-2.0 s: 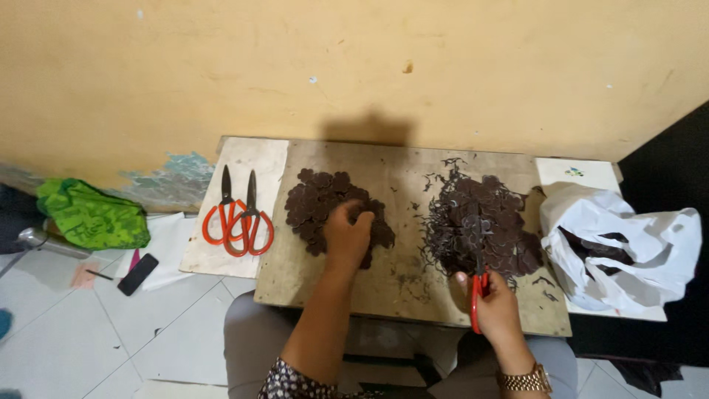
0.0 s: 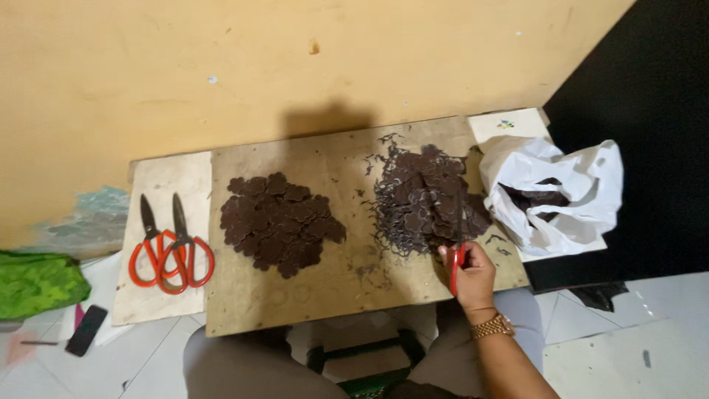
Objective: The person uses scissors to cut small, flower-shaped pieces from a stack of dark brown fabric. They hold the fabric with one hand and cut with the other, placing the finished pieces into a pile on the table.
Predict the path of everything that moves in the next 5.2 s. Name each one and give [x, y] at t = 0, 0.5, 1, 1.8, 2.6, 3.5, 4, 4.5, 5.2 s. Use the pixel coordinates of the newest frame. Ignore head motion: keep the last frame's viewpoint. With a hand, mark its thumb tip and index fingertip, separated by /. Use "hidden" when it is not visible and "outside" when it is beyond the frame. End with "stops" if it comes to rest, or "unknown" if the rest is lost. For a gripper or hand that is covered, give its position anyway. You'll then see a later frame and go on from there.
large red-handled scissors: [458, 246] [461, 243] [490, 230] [483, 236] [487, 241] [409, 232] [459, 203] [510, 200] [487, 209]
brown flower-shaped fabric piece: hidden hidden hidden hidden [422, 177] [442, 219] [468, 273] [408, 210] [413, 218]
right hand: [440, 248]/[451, 250] [442, 249]/[453, 251] [471, 234]/[472, 243] [465, 236]/[474, 243] [467, 240]/[474, 246] [387, 245]/[395, 255] [423, 217]/[425, 220] [423, 216]/[451, 217] [421, 225]/[444, 224]

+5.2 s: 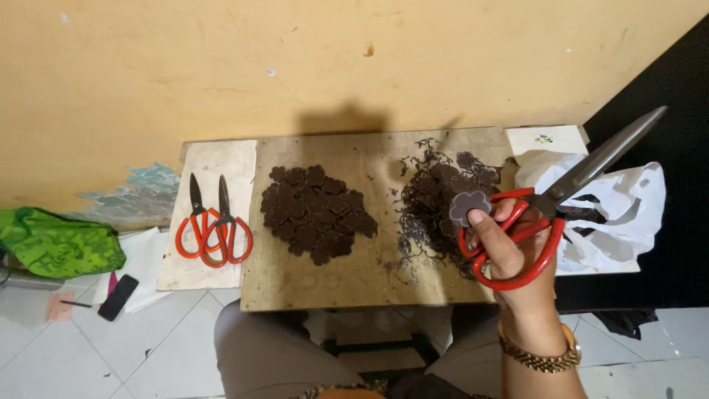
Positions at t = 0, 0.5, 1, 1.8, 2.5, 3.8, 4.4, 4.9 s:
large red-handled scissors: [544, 205] [538, 180] [597, 217] [560, 236] [474, 264] [484, 259] [483, 258] [477, 261]
brown flower-shaped fabric piece: [470, 208] [463, 197] [489, 208] [466, 202] [462, 202] [472, 200] [468, 203] [460, 208]
left hand: outside [448, 217]/[442, 209] [440, 215]/[468, 200] [456, 213]/[459, 206] [458, 215]/[447, 215] [468, 214]/[460, 222] [463, 214]/[458, 215] [458, 214]/[449, 215]
right hand: [477, 215]/[499, 217] [479, 214]/[495, 217] [510, 225]/[534, 227] [497, 254]/[510, 255] [444, 290]/[439, 258] [485, 282]/[445, 266] [489, 283]/[448, 273] [484, 283]/[448, 279]

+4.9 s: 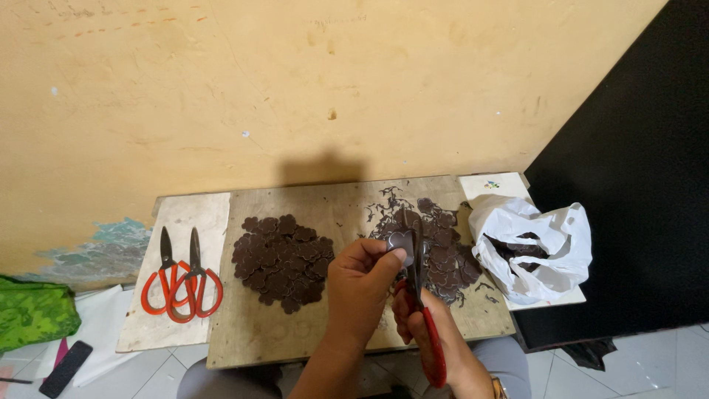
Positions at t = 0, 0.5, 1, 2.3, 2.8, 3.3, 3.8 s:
brown flower-shaped fabric piece: [400, 247] [405, 249] [406, 247] [409, 263] stops
left hand: [398, 253]/[392, 254] [402, 258]/[396, 260] [405, 257]/[399, 257] [408, 266]/[406, 265] [406, 266]/[407, 265] [410, 271]/[405, 274] [408, 270]/[402, 274]
right hand: [419, 309]/[398, 312] [422, 316]/[396, 307] [421, 318]/[395, 298] [419, 322]/[396, 288] [420, 325]/[397, 290] [424, 314]/[399, 300] [421, 307]/[402, 309]

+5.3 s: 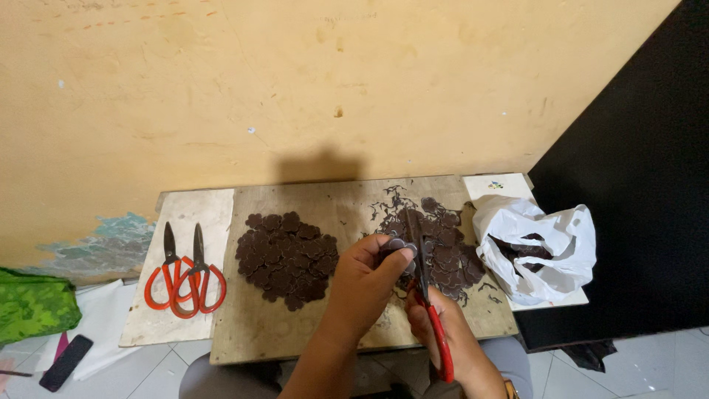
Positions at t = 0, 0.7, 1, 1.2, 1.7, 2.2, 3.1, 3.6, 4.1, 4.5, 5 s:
large red-handled scissors: [424, 292] [428, 296] [429, 296] [429, 295] [431, 295] [429, 294] [443, 293] [441, 290] [439, 290] [434, 293] [431, 293]
brown flower-shaped fabric piece: [400, 254] [403, 259] [404, 259] [400, 251] [403, 253] [405, 253] [426, 249] [424, 247] [421, 246] [415, 247] [411, 248]
left hand: [405, 253]/[406, 254] [411, 261]/[410, 264] [413, 260]/[413, 262] [412, 256]/[409, 258] [413, 260]/[411, 260] [414, 262]/[411, 257] [429, 265]/[432, 274] [427, 262]/[430, 267] [422, 258]/[428, 261] [416, 263]/[416, 272] [411, 262]/[411, 272]
right hand: [413, 303]/[410, 315] [423, 307]/[417, 320] [421, 306]/[416, 316] [420, 309]/[415, 313] [422, 305]/[419, 316] [420, 309]/[418, 316] [437, 308]/[415, 294] [438, 303]/[416, 302] [431, 304]/[416, 305] [423, 308]/[416, 309] [422, 308]/[417, 314]

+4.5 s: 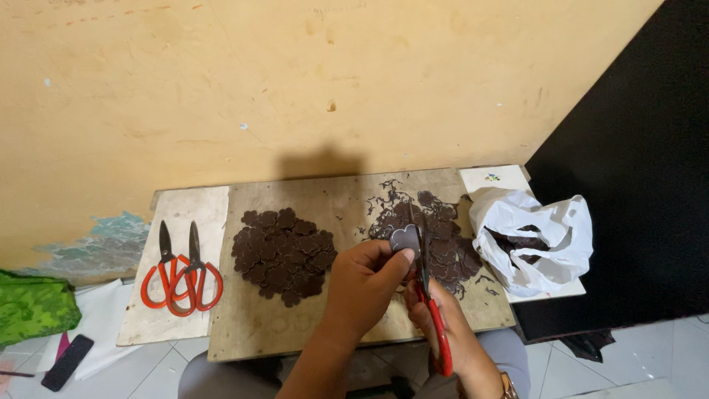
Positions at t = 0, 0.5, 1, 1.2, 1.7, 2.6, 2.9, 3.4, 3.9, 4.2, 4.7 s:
large red-handled scissors: [425, 286] [423, 287] [420, 285] [420, 285] [418, 284] [419, 285] [419, 287] [421, 290] [422, 286] [423, 283] [408, 293]
brown flower-shaped fabric piece: [405, 241] [401, 241] [400, 243] [400, 242] [399, 242] [401, 246] [400, 249] [403, 252] [405, 247] [407, 245] [388, 253]
left hand: [406, 256]/[406, 265] [401, 256]/[401, 265] [401, 255]/[399, 261] [402, 253]/[403, 259] [399, 252]/[399, 253] [403, 254]/[402, 255] [404, 258]/[400, 260] [406, 263]/[404, 261] [409, 258]/[405, 260] [410, 259]/[405, 257] [392, 268]/[388, 261]
right hand: [414, 302]/[409, 302] [413, 301]/[410, 307] [408, 302]/[403, 299] [412, 302]/[406, 303] [410, 301]/[404, 305] [409, 307]/[406, 305] [409, 314]/[397, 296] [415, 314]/[397, 299] [417, 310]/[402, 297] [411, 304]/[400, 291] [399, 322]/[390, 301]

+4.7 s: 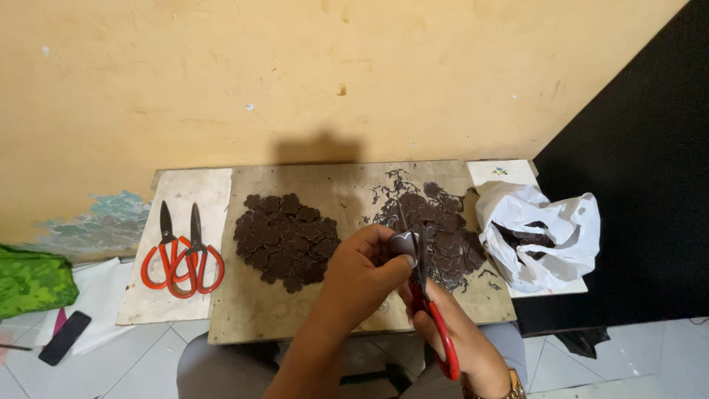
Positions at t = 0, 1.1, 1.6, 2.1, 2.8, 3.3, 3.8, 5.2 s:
large red-handled scissors: [421, 287] [432, 285] [435, 282] [437, 282] [444, 281] [437, 280] [436, 280] [430, 281]
brown flower-shaped fabric piece: [403, 245] [416, 246] [420, 250] [426, 246] [432, 254] [426, 253] [421, 251] [406, 241]
left hand: [408, 260]/[403, 253] [419, 258]/[415, 256] [425, 264]/[420, 259] [423, 252]/[422, 247] [433, 259]/[422, 259] [427, 255]/[416, 256] [421, 255]/[411, 256] [415, 245]/[412, 246]
right hand: [412, 316]/[401, 294] [425, 313]/[406, 286] [432, 311]/[409, 287] [429, 309]/[409, 279] [443, 305]/[418, 292] [438, 303]/[417, 300] [438, 299]/[412, 300] [423, 300]/[409, 296]

